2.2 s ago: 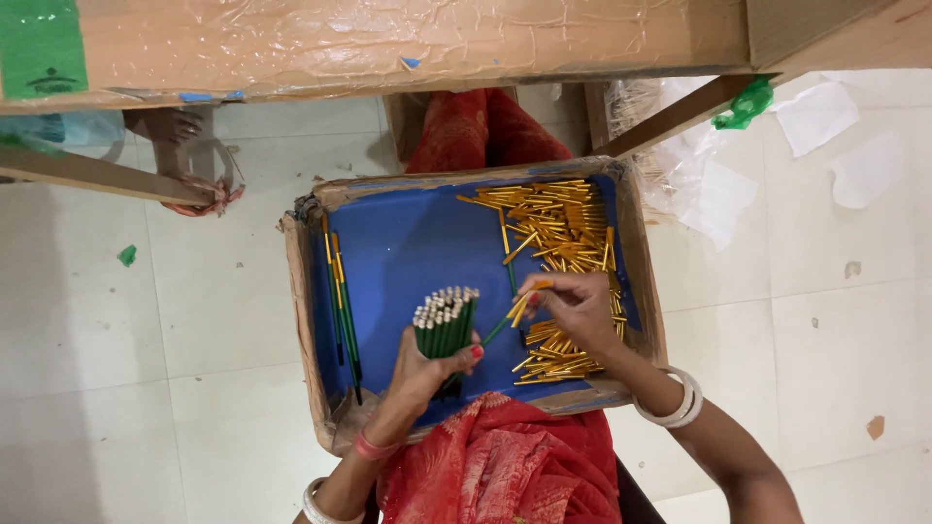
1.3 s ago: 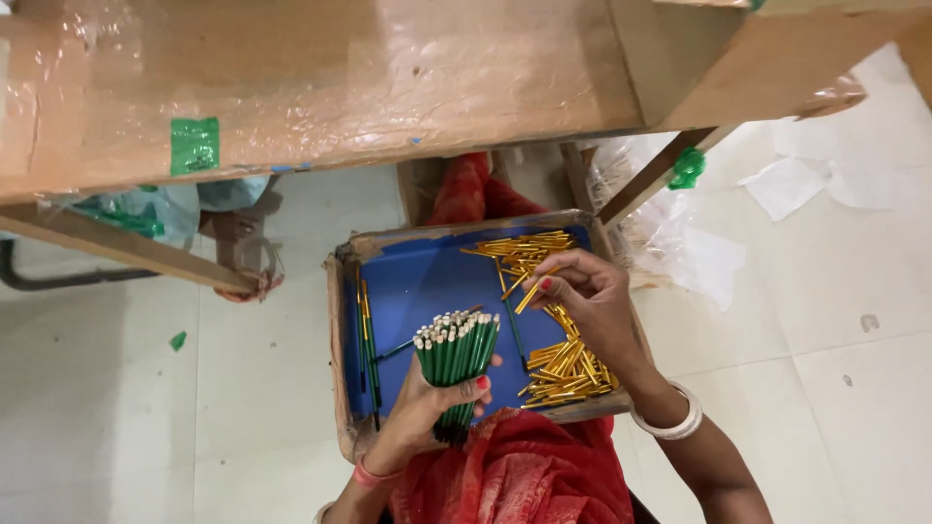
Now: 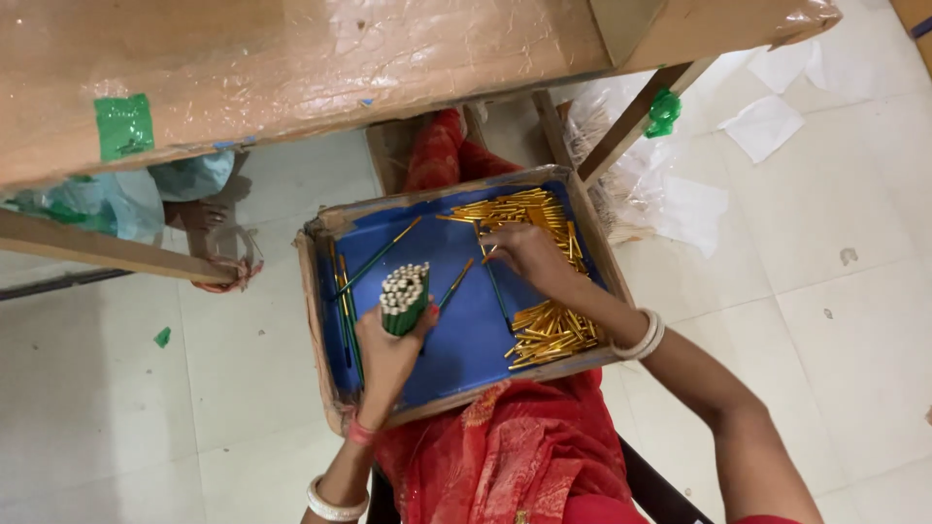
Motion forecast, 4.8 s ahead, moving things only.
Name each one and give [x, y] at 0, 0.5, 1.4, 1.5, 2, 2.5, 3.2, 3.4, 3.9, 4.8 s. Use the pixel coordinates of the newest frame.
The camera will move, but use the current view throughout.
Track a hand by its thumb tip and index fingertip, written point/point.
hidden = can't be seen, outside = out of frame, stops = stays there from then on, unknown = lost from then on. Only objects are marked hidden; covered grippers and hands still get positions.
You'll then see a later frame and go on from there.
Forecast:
bundle of green brush handles: [403, 301] [437, 326] [430, 319] [418, 314] [451, 327] [465, 342] [481, 342] [457, 326] [452, 331] [435, 319]
green paintbrush with gold ferrule: [446, 297] [383, 283] stops
green paintbrush with gold ferrule: hidden hidden [455, 306] [448, 302] [394, 280] stops
green paintbrush with gold ferrule: hidden hidden hidden hidden hidden [513, 324] [502, 305] [482, 296] [408, 265] [388, 233]
left hand: [434, 311]/[425, 297] [468, 339]/[467, 324] [424, 336]/[419, 300] [411, 328]/[406, 299] [480, 330]/[479, 319] [496, 354]/[499, 339] [471, 358]/[475, 326] [445, 339]/[444, 309] [483, 339]/[480, 326] [426, 332]/[427, 306]
right hand: [488, 256]/[481, 237] [511, 249]/[504, 252] [495, 282]/[487, 262] [515, 298]/[507, 283] [564, 310]/[550, 300] [545, 289]/[537, 281] [521, 291]/[514, 291] [526, 299]/[527, 279] [543, 273]/[535, 272] [525, 301]/[528, 298]

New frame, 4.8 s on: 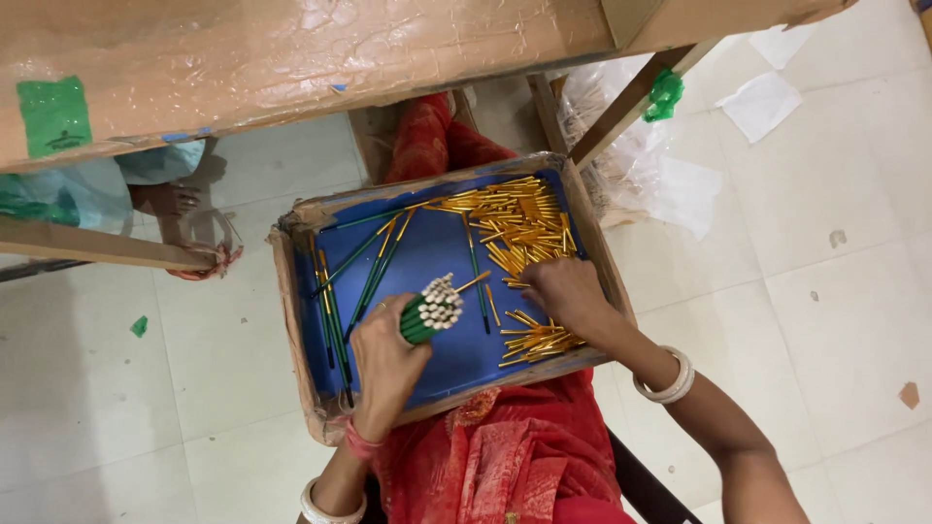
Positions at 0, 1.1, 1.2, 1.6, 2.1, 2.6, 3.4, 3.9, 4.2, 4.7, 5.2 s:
bundle of green brush handles: [430, 313] [438, 333] [440, 332] [445, 327] [428, 332] [435, 337] [437, 318] [454, 337] [450, 326] [439, 328] [439, 329]
green paintbrush with gold ferrule: [454, 291] [418, 314] [418, 314] [418, 314] [418, 314] [418, 314] [418, 314] [418, 314] hidden hidden hidden
green paintbrush with gold ferrule: hidden [482, 332] [483, 332] [464, 306] [432, 303] [432, 303] [432, 303] [432, 303] hidden hidden hidden
green paintbrush with gold ferrule: hidden hidden hidden hidden hidden [486, 329] [465, 284] [410, 269] hidden hidden hidden
left hand: [420, 326]/[421, 300] [470, 335]/[474, 334] [471, 335]/[475, 336] [436, 336]/[432, 311] [465, 335]/[462, 330] [471, 342]/[469, 339] [433, 333]/[427, 300] [473, 361]/[480, 340] [480, 347]/[478, 327] [472, 345]/[469, 331] [473, 349]/[470, 332]
right hand: [523, 293]/[525, 289] [535, 273]/[528, 271] [531, 273]/[527, 273] [504, 282]/[499, 259] [525, 296]/[523, 288] [523, 282]/[513, 285] [498, 264]/[486, 251] [504, 263]/[512, 257] [532, 259]/[527, 251] [536, 262]/[528, 267] [522, 269]/[517, 277]

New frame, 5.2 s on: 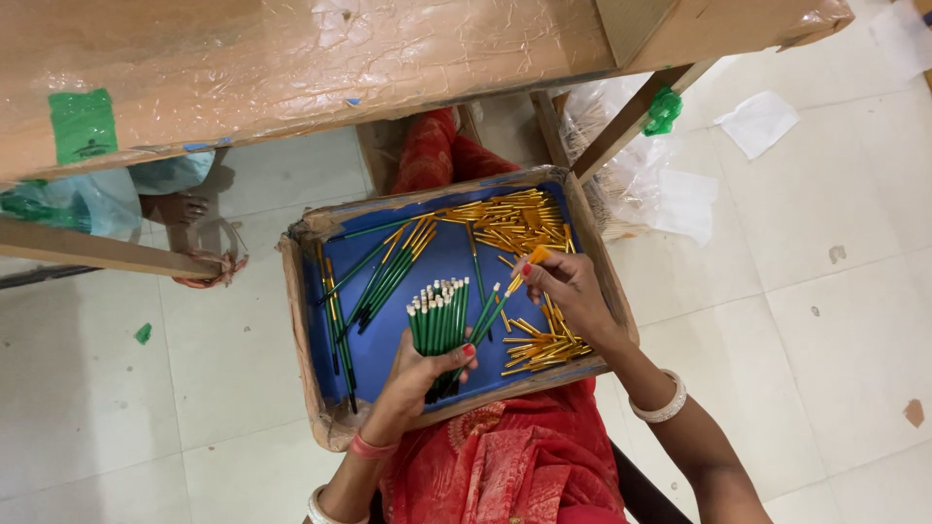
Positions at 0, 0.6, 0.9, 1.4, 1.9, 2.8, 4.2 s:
bundle of green brush handles: [440, 329] [435, 328] [447, 331] [411, 328] [425, 335] [366, 308] [439, 339]
green paintbrush with gold ferrule: [495, 313] [495, 317] [482, 303] [444, 288] hidden hidden hidden
green paintbrush with gold ferrule: hidden hidden hidden [462, 308] [484, 315] hidden hidden
green paintbrush with gold ferrule: [478, 278] [478, 278] [478, 278] [478, 278] [478, 278] [423, 277] hidden
left hand: [473, 349]/[470, 333] [467, 349]/[462, 334] [446, 350]/[449, 328] [447, 344]/[446, 341] [456, 350]/[464, 353] [403, 303]/[405, 304] [470, 357]/[471, 340]
right hand: [522, 270]/[517, 278] [525, 273]/[516, 281] [503, 284]/[495, 287] [499, 270]/[488, 275] [517, 266]/[501, 278] [436, 280]/[436, 253] [522, 263]/[514, 260]

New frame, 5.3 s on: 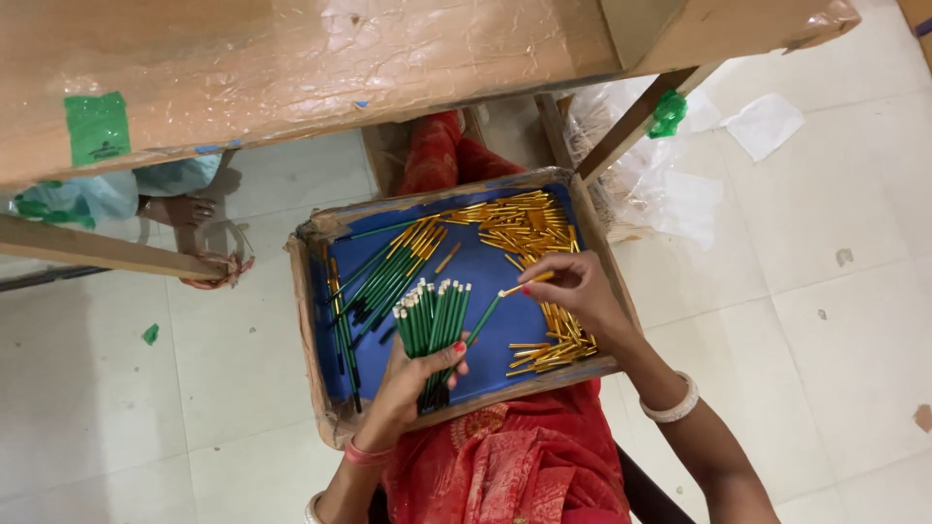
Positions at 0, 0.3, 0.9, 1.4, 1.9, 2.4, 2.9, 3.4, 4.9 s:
green paintbrush with gold ferrule: [486, 314] [490, 315] [483, 305] [445, 286] hidden hidden hidden hidden hidden
left hand: [465, 344]/[466, 336] [465, 347]/[467, 338] [446, 352]/[448, 328] [449, 330]/[452, 315] [476, 346]/[479, 341] [476, 346]/[479, 345] [474, 350]/[479, 349] [475, 346]/[478, 348] [477, 356]/[477, 345]
right hand: [525, 291]/[522, 283] [529, 266]/[522, 267] [508, 281]/[502, 283] [535, 316]/[550, 306] [529, 314]/[535, 308] [548, 275]/[538, 273] [538, 279]/[528, 279] [534, 280]/[525, 284] [534, 287]/[527, 288]

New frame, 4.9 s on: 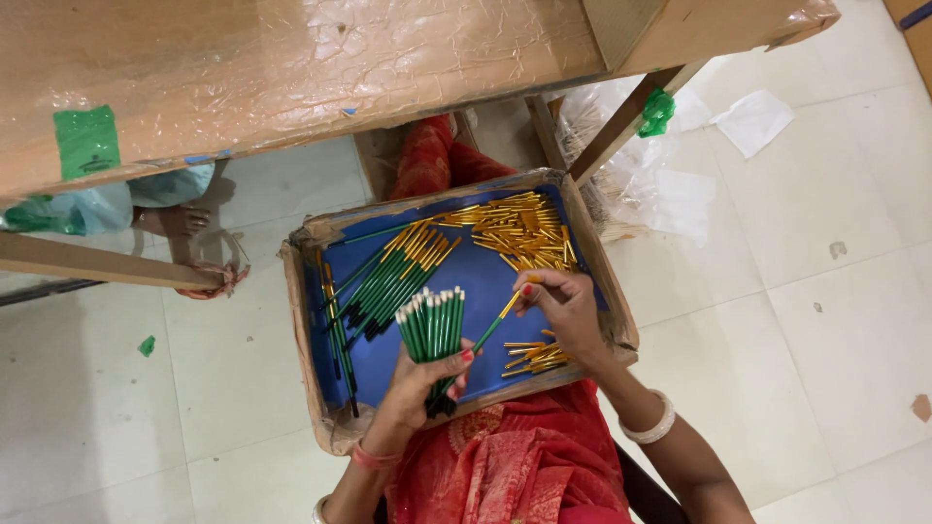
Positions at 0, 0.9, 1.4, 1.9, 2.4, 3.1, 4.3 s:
bundle of green brush handles: [433, 338] [449, 342] [448, 349] [451, 354] [443, 325] [384, 317] [439, 348]
green paintbrush with gold ferrule: [494, 326] [409, 303] hidden hidden hidden hidden hidden
green paintbrush with gold ferrule: hidden hidden [494, 326] [508, 333] [457, 285] hidden hidden
left hand: [470, 355]/[469, 344] [474, 363]/[478, 343] [481, 368]/[484, 352] [485, 375]/[486, 360] [427, 359]/[427, 320] [412, 325]/[418, 317] [467, 361]/[475, 357]
right hand: [525, 285]/[517, 286] [568, 328]/[563, 323] [557, 292]/[552, 291] [536, 295]/[530, 290] [500, 291]/[503, 284] [464, 297]/[471, 292] [547, 291]/[534, 296]

